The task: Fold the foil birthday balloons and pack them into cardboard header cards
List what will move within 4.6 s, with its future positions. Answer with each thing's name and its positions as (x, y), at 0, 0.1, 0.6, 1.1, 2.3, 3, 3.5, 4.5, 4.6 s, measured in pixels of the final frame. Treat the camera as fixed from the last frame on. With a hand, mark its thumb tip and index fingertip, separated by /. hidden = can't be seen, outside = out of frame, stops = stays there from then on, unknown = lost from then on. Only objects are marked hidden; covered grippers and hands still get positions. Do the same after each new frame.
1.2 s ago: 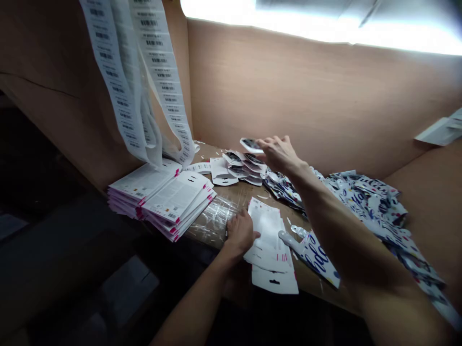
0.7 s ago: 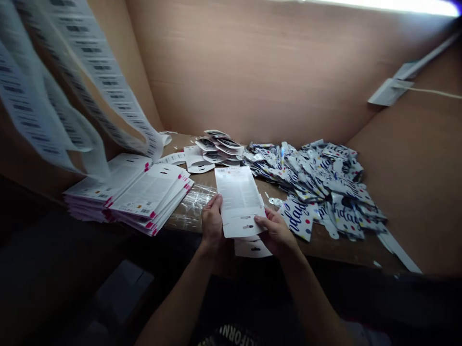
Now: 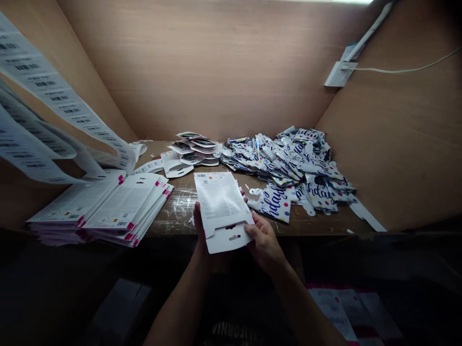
white cardboard header card: (222, 210) (222, 210) (208, 202) (223, 197) (195, 129) (185, 131) stops
folded foil birthday balloon: (274, 203) (274, 203) (272, 218) (246, 223) hidden hidden hidden hidden hidden
white cardboard header card: hidden hidden (236, 211) (236, 211) (236, 211) (222, 203) (222, 206) (214, 202) (213, 202)
left hand: (197, 201)/(236, 192) (199, 200)/(238, 192) (186, 195)/(218, 188) (208, 191)/(234, 185) (228, 213)/(208, 192) (201, 195)/(204, 198) (203, 198)/(230, 195) (198, 197)/(223, 187) (193, 196)/(219, 186)
right hand: (242, 223)/(237, 212) (245, 218)/(238, 211) (283, 238)/(274, 223) (264, 244)/(251, 229) (192, 140)/(194, 141) (244, 207)/(243, 204) (238, 225)/(236, 221) (264, 200)/(271, 192) (269, 203)/(278, 191)

